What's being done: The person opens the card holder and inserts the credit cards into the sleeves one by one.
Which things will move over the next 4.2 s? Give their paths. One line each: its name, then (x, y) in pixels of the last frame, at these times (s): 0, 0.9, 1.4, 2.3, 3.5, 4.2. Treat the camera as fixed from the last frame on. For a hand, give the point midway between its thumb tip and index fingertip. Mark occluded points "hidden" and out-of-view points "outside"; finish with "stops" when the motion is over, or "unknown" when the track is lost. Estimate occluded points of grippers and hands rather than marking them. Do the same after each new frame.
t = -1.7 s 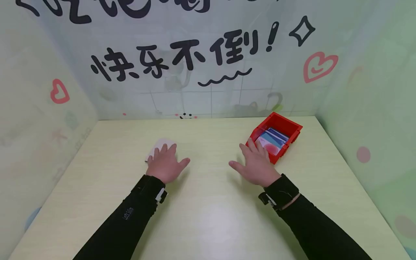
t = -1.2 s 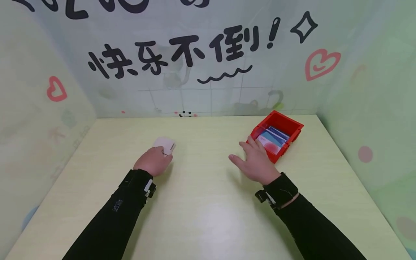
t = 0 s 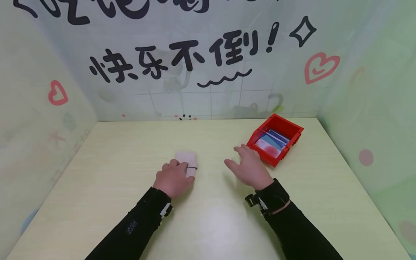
pale pink card holder: (187, 164) (215, 179) (216, 183) (217, 185) (219, 185) (221, 184)
left hand: (187, 170) (219, 184) (214, 181) (214, 186) (216, 191) (215, 190)
right hand: (226, 154) (216, 177) (216, 182) (219, 182) (220, 180) (231, 182)

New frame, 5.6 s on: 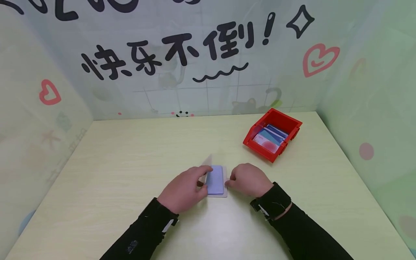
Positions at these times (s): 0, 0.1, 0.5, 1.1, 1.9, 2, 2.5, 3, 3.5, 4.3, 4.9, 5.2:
pale pink card holder: (214, 181) (214, 180) (208, 179) (206, 179) stops
white card with red circle: (266, 143) (266, 143) (266, 143) (266, 143) (266, 143) (266, 143) (266, 143) (260, 142) (260, 141) (259, 138) (260, 134) (244, 141)
left hand: (207, 177) (206, 176) (191, 173) (187, 174) (193, 182) (193, 182) (194, 178) (195, 177) (195, 176) (197, 175) (199, 172) (199, 171)
right hand: (226, 185) (226, 184) (227, 184) (227, 184) (228, 179) (231, 173) (256, 144) (263, 147) (263, 146) (262, 142) (258, 134) (245, 138)

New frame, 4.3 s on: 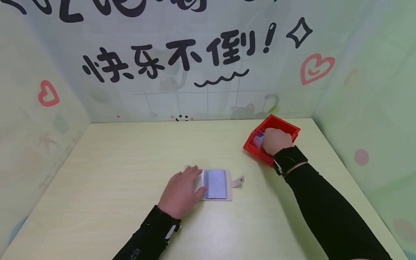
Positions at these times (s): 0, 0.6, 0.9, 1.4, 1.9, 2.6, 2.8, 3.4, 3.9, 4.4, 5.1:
white card with red circle: (259, 142) (261, 137) (246, 144) (223, 163) (212, 172) (202, 174) (200, 176) (200, 179) (202, 181) stops
left hand: (200, 178) (202, 174) (202, 173) (205, 168) (204, 168) (197, 168) (195, 169) (194, 173) (196, 175) stops
right hand: (262, 145) (259, 138) (247, 141) (226, 155) (215, 163) (218, 179) (219, 183) stops

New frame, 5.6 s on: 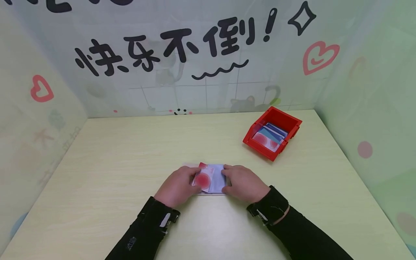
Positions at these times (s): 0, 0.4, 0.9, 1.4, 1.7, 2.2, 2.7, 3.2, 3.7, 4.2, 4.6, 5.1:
white card with red circle: (204, 178) (204, 177) (204, 176) (209, 178) (212, 178) (215, 178) (217, 178) (216, 177) (217, 176) (212, 171) (204, 170) (199, 171)
left hand: (199, 177) (199, 177) (199, 178) (203, 183) (205, 184) (210, 184) (214, 182) (213, 178) (217, 179) (211, 179) (203, 177) (194, 169)
right hand: (219, 180) (219, 180) (219, 180) (219, 178) (221, 176) (221, 174) (221, 171) (221, 170) (220, 169) (219, 171) (218, 178) (218, 180)

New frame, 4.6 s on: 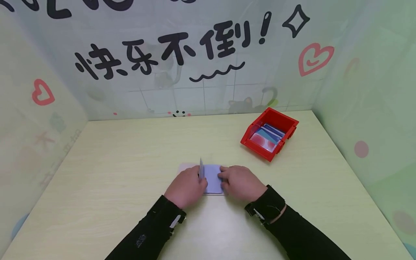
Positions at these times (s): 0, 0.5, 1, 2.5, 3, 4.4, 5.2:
white card with red circle: (202, 170) (196, 172) (193, 177) stops
white card with red circle: (263, 142) (263, 142) (263, 142) (256, 139) (255, 138) (259, 137) (248, 140)
left hand: (201, 178) (192, 170) (186, 171) (189, 178) stops

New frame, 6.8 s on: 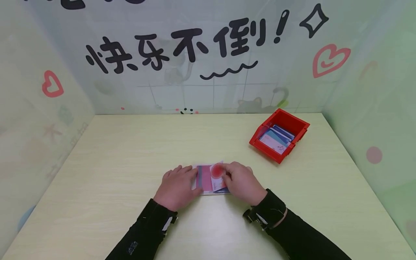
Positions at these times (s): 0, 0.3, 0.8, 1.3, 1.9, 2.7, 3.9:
white card with red circle: (218, 176) (218, 176) (216, 176) (215, 177) (210, 178) (206, 178) (203, 178)
right hand: (216, 171) (217, 172) (216, 177) (216, 185) (210, 187) (208, 191) (206, 191)

